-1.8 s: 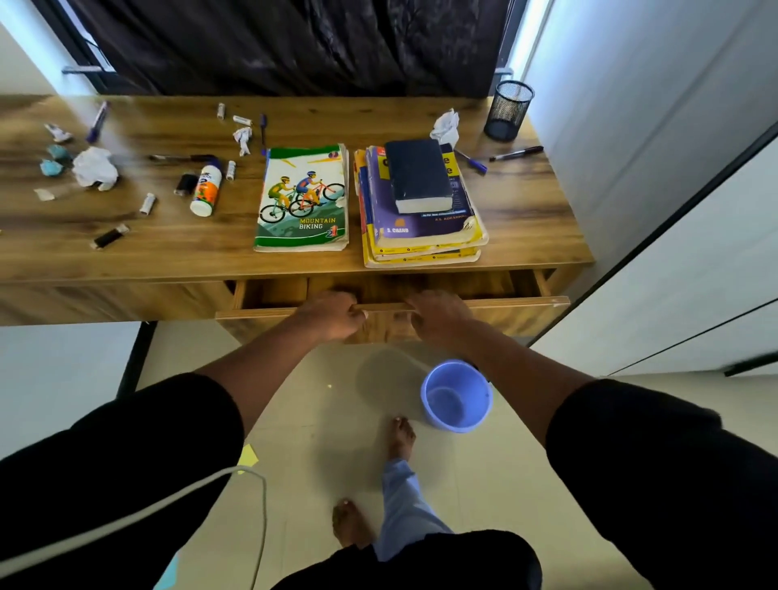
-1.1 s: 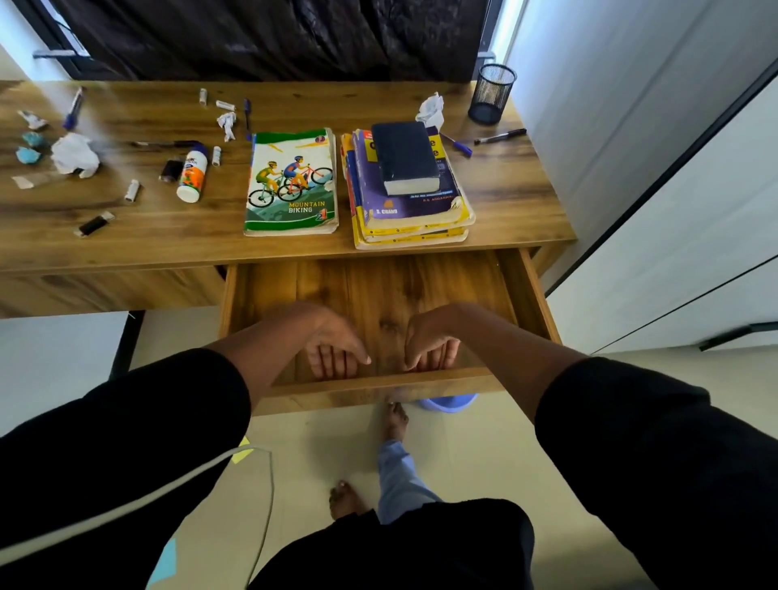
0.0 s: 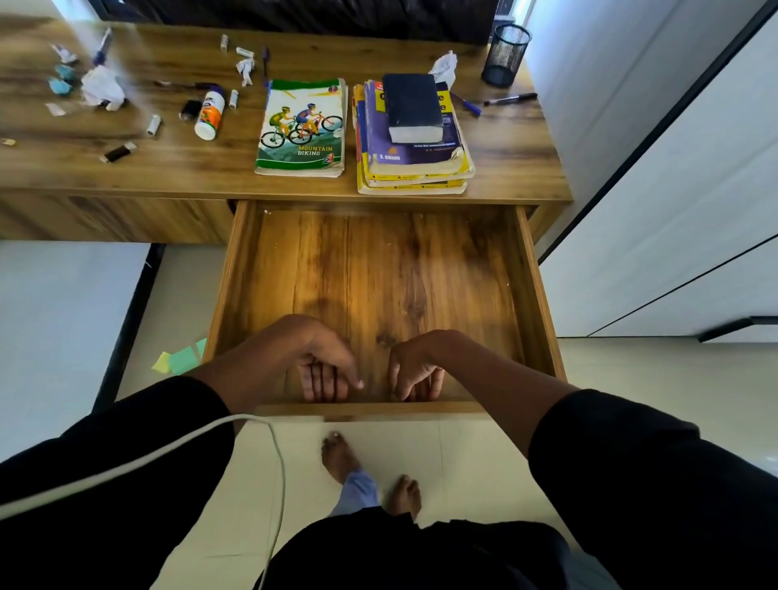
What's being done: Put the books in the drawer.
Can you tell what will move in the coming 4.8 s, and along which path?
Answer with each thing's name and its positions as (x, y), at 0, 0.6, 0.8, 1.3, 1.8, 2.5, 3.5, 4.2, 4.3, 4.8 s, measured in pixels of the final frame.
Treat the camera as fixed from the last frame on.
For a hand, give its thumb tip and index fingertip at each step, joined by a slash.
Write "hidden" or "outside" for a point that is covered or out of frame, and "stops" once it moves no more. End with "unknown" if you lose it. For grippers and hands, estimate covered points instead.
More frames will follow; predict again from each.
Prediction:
stack of books with dark diary on top: (413, 131) (413, 131) (413, 131) (413, 131) (414, 132) (421, 165) (423, 167) (421, 192) (423, 192) (435, 256)
left hand: (359, 389)/(339, 401) (355, 343)/(341, 352) (356, 253)/(351, 258) (395, 110)/(379, 140) (413, 106)/(386, 137) (417, 144)/(378, 170) (421, 152)/(377, 157) (409, 171)/(379, 187) (411, 175)/(389, 186) (417, 263)/(402, 253)
right hand: (398, 399)/(401, 396) (401, 346)/(401, 349) (422, 263)/(420, 271) (436, 118)/(463, 130) (429, 113)/(451, 145) (441, 142)/(470, 175) (445, 157)/(455, 187) (447, 194)/(446, 200) (445, 191)/(445, 194) (459, 274)/(460, 252)

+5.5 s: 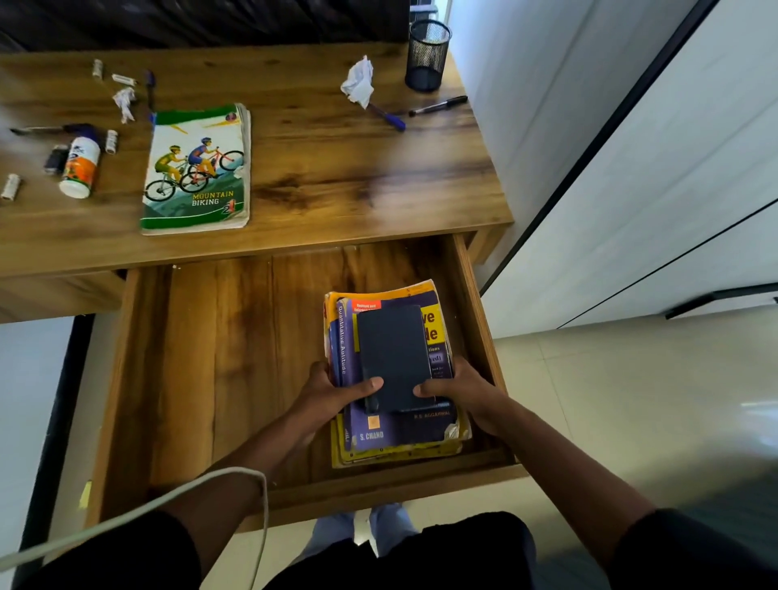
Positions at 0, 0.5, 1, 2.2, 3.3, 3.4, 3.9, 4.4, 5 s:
stack of books with dark diary on top: (395, 371) (403, 364) (400, 364) (377, 362) stops
green Mountain Biking notebooks: (197, 169) (197, 169) (197, 169) (182, 162) (185, 194) (183, 216) (223, 349) (243, 401) (231, 402)
left hand: (377, 384)/(347, 364) (392, 371)/(368, 357) (396, 372)/(365, 359) (154, 209)/(137, 207) (158, 260)/(150, 230) (161, 284)/(143, 242) (217, 370)/(213, 357) (238, 398)/(230, 397) (240, 400)/(230, 394)
right hand: (413, 391)/(419, 363) (421, 383)/(431, 357) (417, 377)/(444, 320) (225, 223)/(228, 195) (253, 210)/(259, 204) (262, 234)/(265, 225) (297, 338)/(299, 326) (318, 392)/(332, 377) (329, 386)/(332, 351)

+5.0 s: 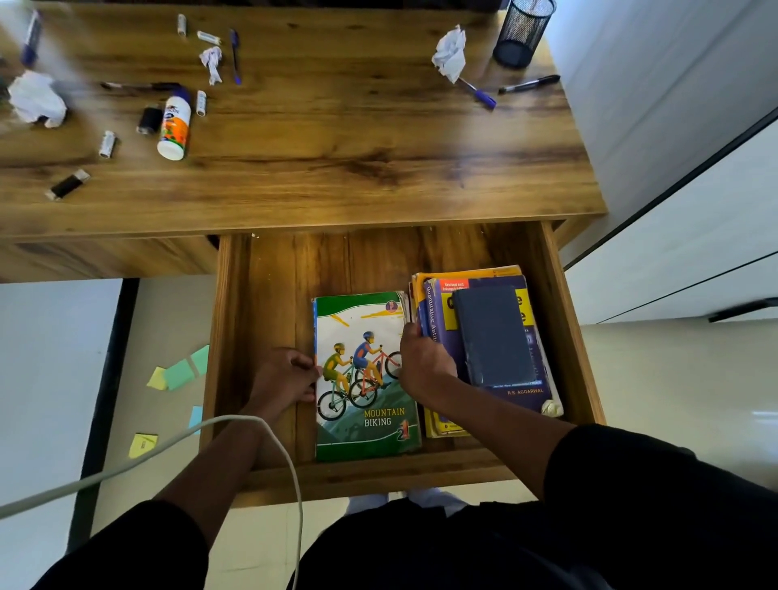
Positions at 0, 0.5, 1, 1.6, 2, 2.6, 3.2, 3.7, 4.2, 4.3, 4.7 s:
wooden desk drawer: (389, 468) (389, 468) (389, 468) (408, 470) (408, 455) (399, 398) (388, 312) (382, 270) (388, 245) (390, 241) (389, 236)
green Mountain Biking notebooks: (363, 375) (369, 373) (387, 368) (387, 368) (387, 368) (387, 368) (387, 368) (387, 368) hidden hidden hidden
left hand: (323, 371)/(314, 365) (320, 375)/(312, 371) (367, 385)/(359, 357) (392, 504)/(395, 461) (393, 487)/(397, 440) (390, 421)/(398, 368) (382, 327)/(382, 220) (377, 284)/(363, 188) (374, 252)/(363, 202) (374, 247)/(365, 205) (370, 227)/(370, 205)
right hand: (411, 365)/(414, 331) (406, 369)/(408, 335) (389, 393)/(383, 377) (428, 498)/(419, 455) (428, 481)/(422, 444) (418, 417)/(395, 377) (406, 323)/(399, 234) (403, 282)/(403, 202) (398, 246)/(401, 204) (398, 243)/(401, 203) (395, 226)/(403, 198)

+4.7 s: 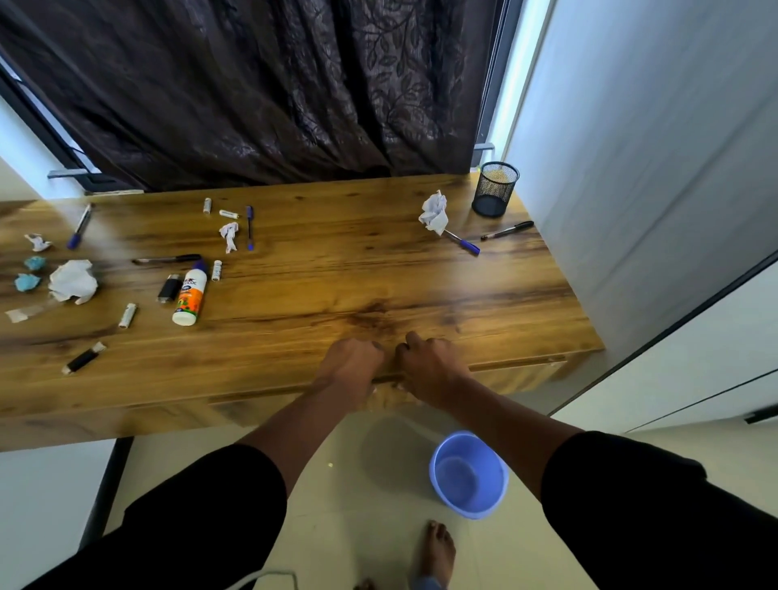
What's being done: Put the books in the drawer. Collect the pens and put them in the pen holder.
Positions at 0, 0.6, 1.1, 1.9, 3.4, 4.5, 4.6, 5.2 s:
blue-capped pen: (462, 242) (462, 242) (462, 242) (462, 242) (453, 235) (403, 221) (398, 226) (403, 245)
left hand: (370, 380)/(369, 357) (368, 369)/(370, 355) (359, 407)/(356, 381) (373, 316)/(360, 288) (348, 289)/(337, 282) (400, 223)/(411, 223) (393, 231)/(407, 229) (410, 234)/(419, 237)
right hand: (395, 379)/(401, 350) (408, 389)/(412, 366) (410, 386)/(416, 373) (413, 303)/(409, 281) (461, 235)/(462, 232) (417, 191)/(424, 205) (447, 194)/(452, 211) (494, 232)/(503, 230)

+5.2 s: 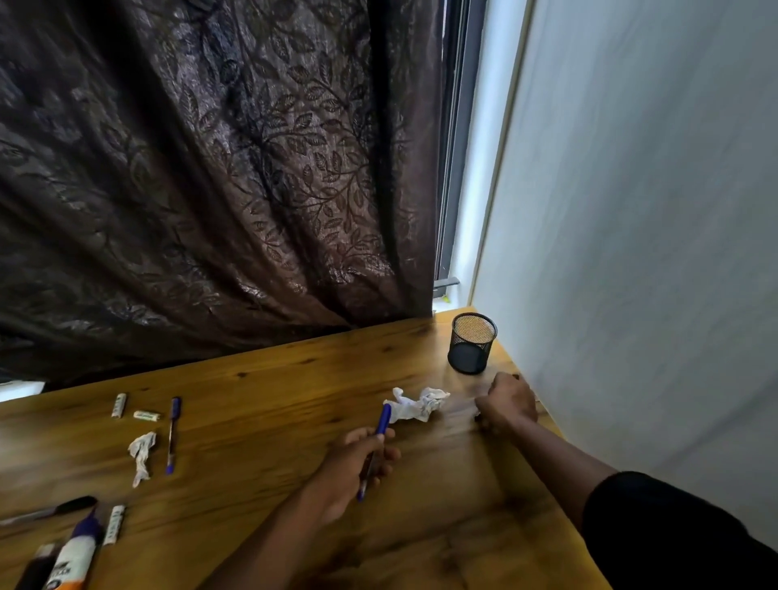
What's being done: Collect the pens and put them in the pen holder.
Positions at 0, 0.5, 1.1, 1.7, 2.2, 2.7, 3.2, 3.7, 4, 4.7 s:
blue-capped pen: (374, 450) (398, 436) (294, 455) (80, 526) (2, 539) outside outside outside outside hidden
black-capped pen: (496, 410) (434, 391) (300, 465) (99, 534) (35, 541) outside hidden hidden hidden hidden
blue-capped pen: (173, 434) (173, 434) (173, 434) (173, 434) (166, 427) outside hidden hidden hidden hidden
black-capped pen: (49, 511) (49, 511) (49, 511) (49, 511) (49, 511) (49, 511) (49, 511) (49, 511) (33, 505) outside
left hand: (382, 438)/(394, 436) (399, 422)/(420, 422) (287, 435)/(313, 432) (87, 501)/(133, 492) (28, 495)/(81, 493) outside/(14, 476) outside outside outside outside
right hand: (481, 399)/(491, 394) (426, 410)/(437, 394) (304, 458)/(305, 455) (161, 472)/(177, 469) (151, 463)/(166, 462) outside outside outside (29, 503)/(30, 487) outside

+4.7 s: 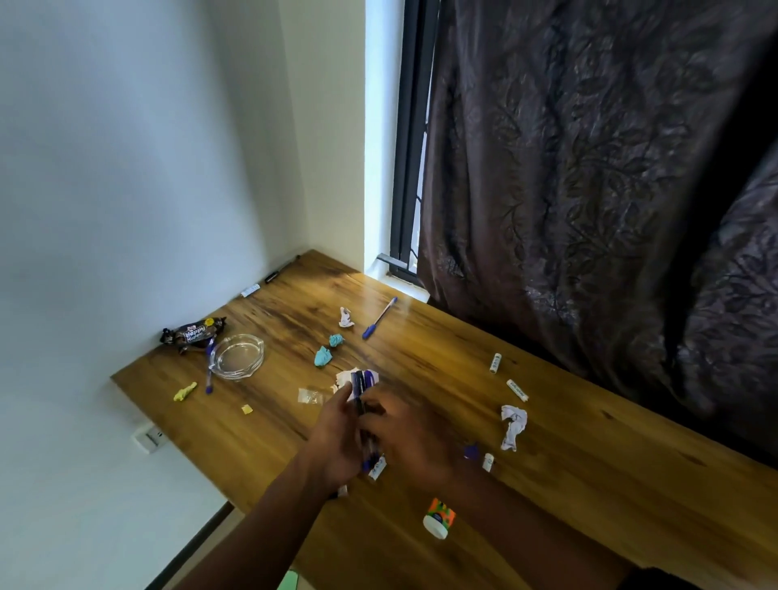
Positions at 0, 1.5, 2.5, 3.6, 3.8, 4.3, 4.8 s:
blue-capped pen: (379, 317) (337, 288) hidden hidden hidden hidden hidden
blue-capped pen: (210, 366) (210, 366) (210, 366) (224, 348) (224, 328) (203, 349) hidden
left hand: (359, 383)/(393, 394) (295, 301)/(321, 307) (132, 346)/(157, 339) (160, 345)/(178, 343) (165, 337)/(190, 336) (187, 326)/(219, 326) (199, 324)/(224, 324)
right hand: (356, 421)/(350, 410) (325, 282)/(325, 275) (191, 348)/(192, 344) (210, 341)/(235, 343) (212, 321)/(234, 328) (190, 329)/(202, 329) (265, 296)/(257, 279)

